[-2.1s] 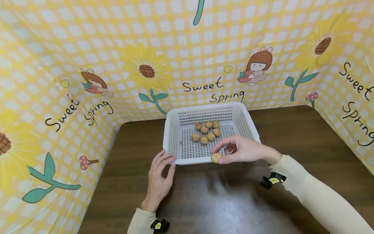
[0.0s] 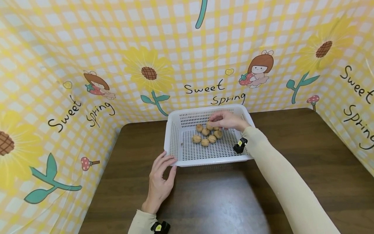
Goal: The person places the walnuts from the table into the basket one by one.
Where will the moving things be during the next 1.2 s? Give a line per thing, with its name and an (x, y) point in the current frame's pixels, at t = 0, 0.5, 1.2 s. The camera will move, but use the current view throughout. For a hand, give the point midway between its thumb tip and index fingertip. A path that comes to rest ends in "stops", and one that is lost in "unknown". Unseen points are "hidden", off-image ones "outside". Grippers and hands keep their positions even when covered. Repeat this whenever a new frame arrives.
right hand: (203, 122) (206, 116) (224, 125)

